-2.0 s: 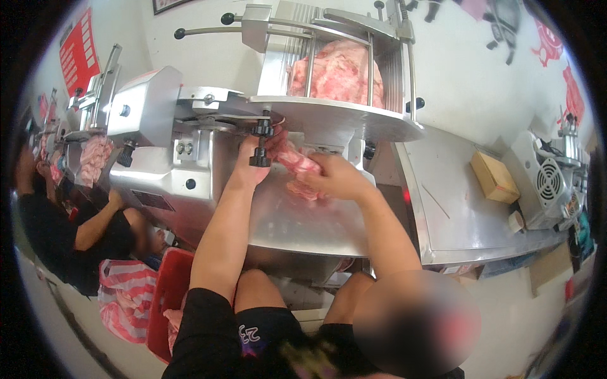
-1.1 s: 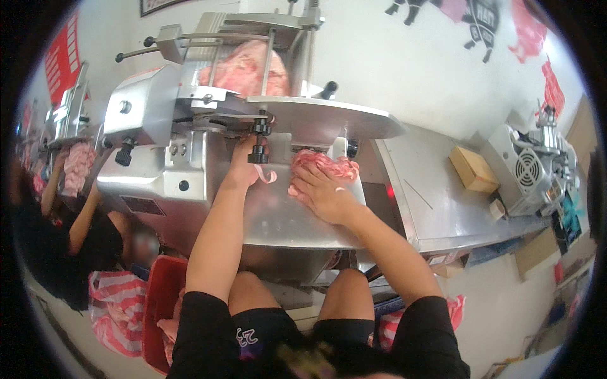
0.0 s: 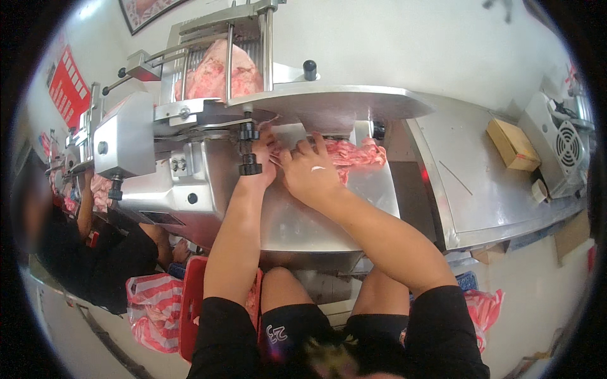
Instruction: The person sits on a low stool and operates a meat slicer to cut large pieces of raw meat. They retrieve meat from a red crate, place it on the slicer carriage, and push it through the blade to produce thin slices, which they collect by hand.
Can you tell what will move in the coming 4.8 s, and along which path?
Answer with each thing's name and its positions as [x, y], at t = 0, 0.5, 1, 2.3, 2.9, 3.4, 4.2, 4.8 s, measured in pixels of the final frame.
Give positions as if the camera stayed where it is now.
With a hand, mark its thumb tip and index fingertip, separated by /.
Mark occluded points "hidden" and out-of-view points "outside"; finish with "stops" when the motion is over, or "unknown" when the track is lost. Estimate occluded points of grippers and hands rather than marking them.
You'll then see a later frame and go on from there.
stack of thin raw meat slices: [277, 157] [271, 150] [273, 155] [281, 166] [283, 171] stops
right hand: [287, 169]/[289, 156] [278, 163]/[281, 126] [278, 160]/[274, 134] [284, 162]/[283, 152] [284, 166]/[279, 135] [284, 161]/[277, 137] [285, 164]/[283, 128] [288, 170]/[280, 149]

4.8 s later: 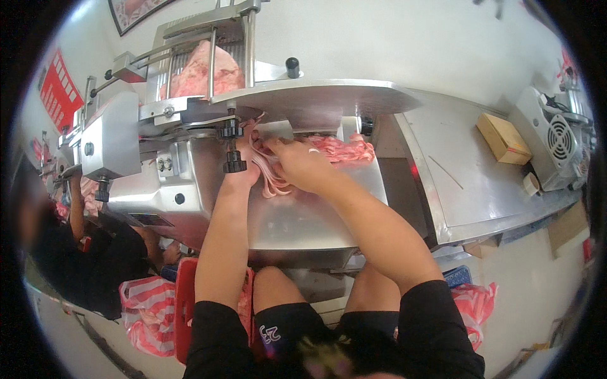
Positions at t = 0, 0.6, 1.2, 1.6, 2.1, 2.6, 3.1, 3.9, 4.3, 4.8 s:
right hand: [277, 167]/[270, 147] [278, 168]/[267, 145] [278, 163]/[268, 138] [286, 185]/[284, 180] [275, 164]/[270, 115] [287, 169]/[280, 155] [277, 162]/[270, 139] [282, 166]/[278, 156] [274, 159]/[268, 131] [276, 157]/[265, 128]

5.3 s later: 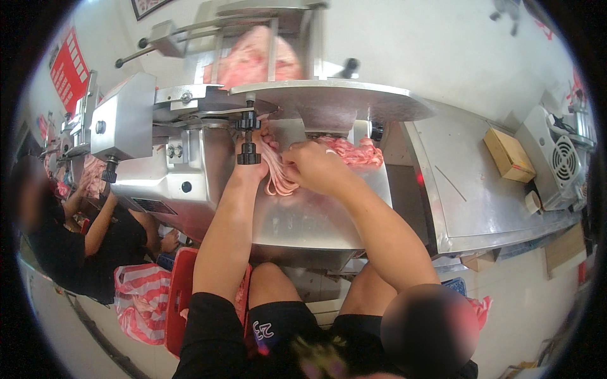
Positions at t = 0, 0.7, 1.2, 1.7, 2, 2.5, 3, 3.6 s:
stack of thin raw meat slices: [276, 171] [278, 169] [276, 169] [277, 171] [276, 169] [272, 145] [331, 171] [326, 158]
right hand: [288, 169]/[291, 166] [290, 151]/[280, 115] [292, 169]/[291, 166] [286, 163]/[285, 112] [278, 173]/[281, 118] [286, 168]/[291, 137] [342, 168]/[348, 170] [332, 173]/[318, 146]

